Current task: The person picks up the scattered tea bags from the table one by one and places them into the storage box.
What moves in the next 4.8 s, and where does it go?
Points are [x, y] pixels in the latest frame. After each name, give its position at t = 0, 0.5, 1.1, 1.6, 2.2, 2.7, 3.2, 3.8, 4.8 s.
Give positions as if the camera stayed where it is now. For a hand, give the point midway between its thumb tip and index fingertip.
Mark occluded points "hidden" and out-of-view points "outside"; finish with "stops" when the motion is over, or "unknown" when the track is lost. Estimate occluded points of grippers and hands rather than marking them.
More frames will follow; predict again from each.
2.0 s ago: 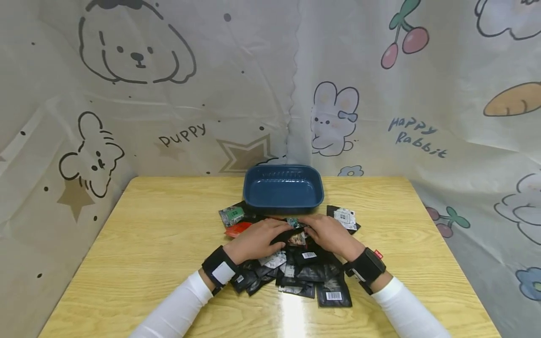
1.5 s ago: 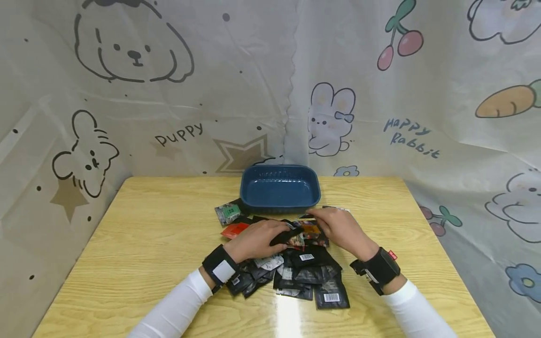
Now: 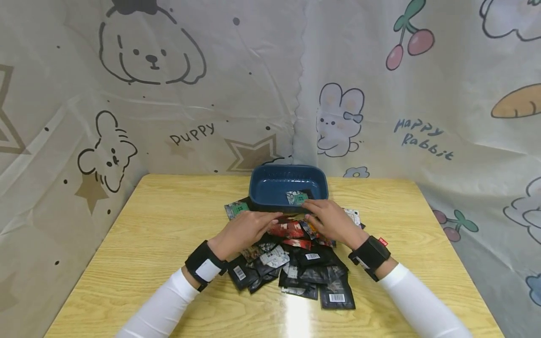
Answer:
red-label tea bag: [278, 228] [280, 224] [274, 176] [275, 197] stops
orange-label tea bag: hidden hidden hidden hidden [322, 231] [312, 177] [296, 170] [298, 191] [298, 191]
beige-label tea bag: hidden [266, 242] [266, 242] [266, 242] [266, 242] [270, 250] [267, 249] [275, 236] [281, 174]
white-label tea bag: [353, 217] [353, 217] [353, 217] [353, 217] [353, 217] [353, 217] [353, 217] [353, 217] [340, 224]
left hand: [274, 218] [271, 214] [269, 176] [275, 183] [271, 236] [266, 248] [264, 247] [260, 238] [274, 175]
right hand: [296, 209] [298, 221] [301, 229] [307, 227] [315, 220] [308, 179] [294, 171] [301, 183] [328, 224]

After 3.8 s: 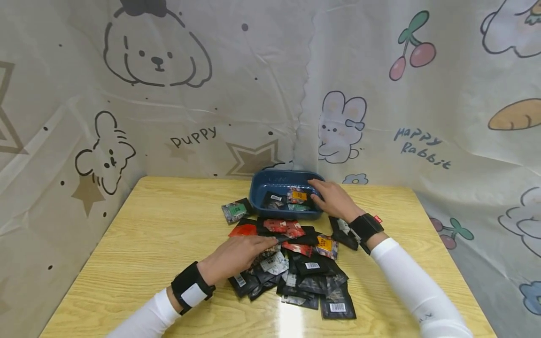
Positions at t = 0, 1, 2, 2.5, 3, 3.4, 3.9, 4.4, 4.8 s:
beige-label tea bag: [276, 241] [283, 178] [275, 196] [275, 196] [275, 196] [275, 196] [275, 196] [275, 196] hidden
white-label tea bag: [343, 226] [341, 230] [343, 226] [332, 194] [303, 175] [302, 197] [304, 193] stops
green-label tea bag: [237, 210] hidden [244, 209] [245, 214] [248, 223] [266, 207] [283, 181] [283, 182] [281, 193]
black tea bag with barcode: [345, 238] [345, 238] [345, 238] [345, 238] [345, 238] [345, 238] [345, 238] [365, 245] [359, 244]
left hand: [262, 242] [275, 180] [241, 204] [239, 214] [241, 222] [252, 212] [274, 182] [281, 179] [283, 192]
right hand: [302, 188] [328, 229] [336, 223] [324, 192] [297, 177] [290, 196] [319, 220] [339, 248] [341, 247]

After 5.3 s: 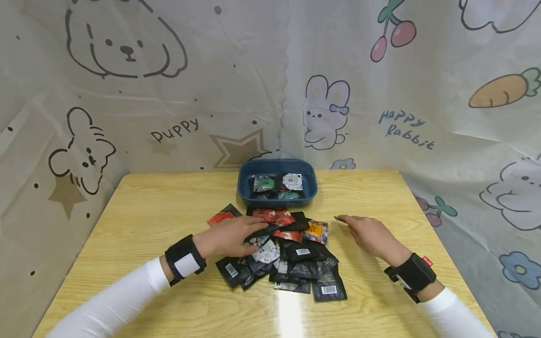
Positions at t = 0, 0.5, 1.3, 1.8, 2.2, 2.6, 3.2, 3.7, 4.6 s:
black tea bag with barcode: [341, 219] [320, 183] [289, 184] [292, 185] [292, 185] [292, 185] [292, 185] [292, 185] hidden
beige-label tea bag: hidden hidden hidden [248, 243] [263, 193] [269, 172] [267, 186] [259, 191] [259, 191]
black tea bag with orange label: hidden hidden hidden hidden hidden hidden [306, 244] [315, 227] [292, 182]
left hand: [258, 234] [246, 243] [237, 247] [240, 243] [253, 195] [263, 172] [269, 181] [262, 213] [253, 236]
right hand: [333, 219] [314, 185] [281, 185] [291, 220] [294, 253] [295, 252] [298, 244] [311, 230] [287, 169]

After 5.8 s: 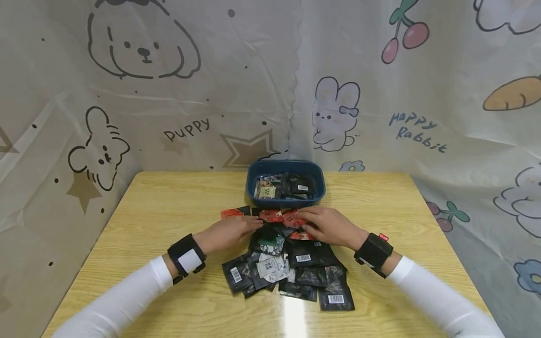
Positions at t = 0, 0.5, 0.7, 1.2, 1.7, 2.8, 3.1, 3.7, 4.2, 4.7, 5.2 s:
black tea bag with green label: [263, 224] [265, 200] [270, 178] [279, 174] [276, 187] [271, 188] [271, 188] [271, 188] hidden hidden hidden
red-label tea bag: [292, 219] [290, 221] [291, 222] [296, 228] [292, 226] [298, 185] [292, 184] [296, 188] stops
green-label tea bag: [270, 243] [270, 243] [270, 243] [270, 243] [270, 243] [272, 244] [272, 245] [268, 220] [269, 186] [273, 184] [271, 191]
left hand: [254, 227] [253, 198] [260, 178] [274, 168] [270, 185] [264, 245] [264, 244] [259, 220] [263, 179] [271, 168] [273, 179]
right hand: [294, 219] [288, 225] [287, 226] [289, 230] [290, 225] [290, 175] [286, 177] [292, 222] [297, 231] [300, 225] [302, 222]

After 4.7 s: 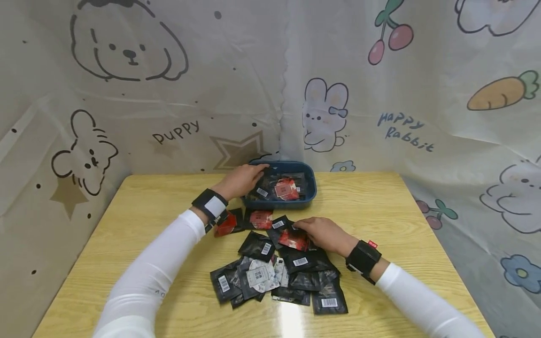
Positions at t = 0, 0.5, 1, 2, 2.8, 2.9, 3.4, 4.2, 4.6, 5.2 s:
black tea bag with barcode: [298, 228] [296, 224] [304, 201] [284, 194] stops
white-label tea bag: [259, 277] [259, 277] [259, 277] [262, 275] [269, 267] [269, 263] [265, 228] [265, 191] [267, 185] [261, 189]
black tea bag with white label: hidden hidden [294, 261] [294, 261] [294, 261] [294, 261] [291, 256] [295, 247] [301, 247] [316, 209]
left hand: [262, 170] [264, 180] [263, 269] [260, 273] [258, 263] [258, 259] [256, 226] [261, 192] [260, 187] [267, 237]
right hand: [292, 226] [294, 223] [297, 203] [274, 197] [290, 269] [288, 267] [291, 260] [297, 247] [303, 242] [317, 206]

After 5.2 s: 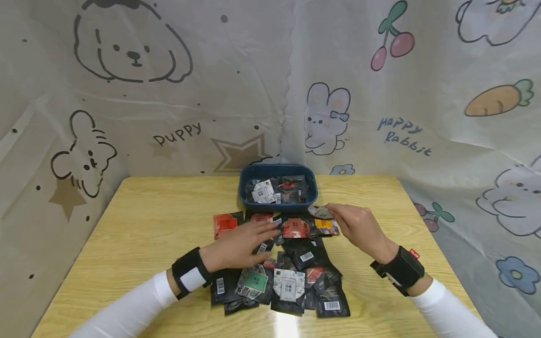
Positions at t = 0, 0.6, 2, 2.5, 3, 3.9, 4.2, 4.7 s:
black tea bag with white label: [320, 212] [299, 163] [292, 183] [292, 183] [292, 183] [292, 183] hidden hidden
green-label tea bag: [254, 283] [257, 289] [263, 260] [269, 206] [269, 189] [265, 194] stops
white-label tea bag: [288, 288] [288, 288] [288, 291] [287, 289] [286, 288] [305, 181] [291, 169] [291, 183]
left hand: [269, 240] [255, 289] [256, 256] [259, 210] [267, 185] [262, 266] [259, 266] [255, 264]
right hand: [320, 209] [298, 160] [282, 295] [281, 287] [283, 283] [306, 184] [290, 170] [283, 186]

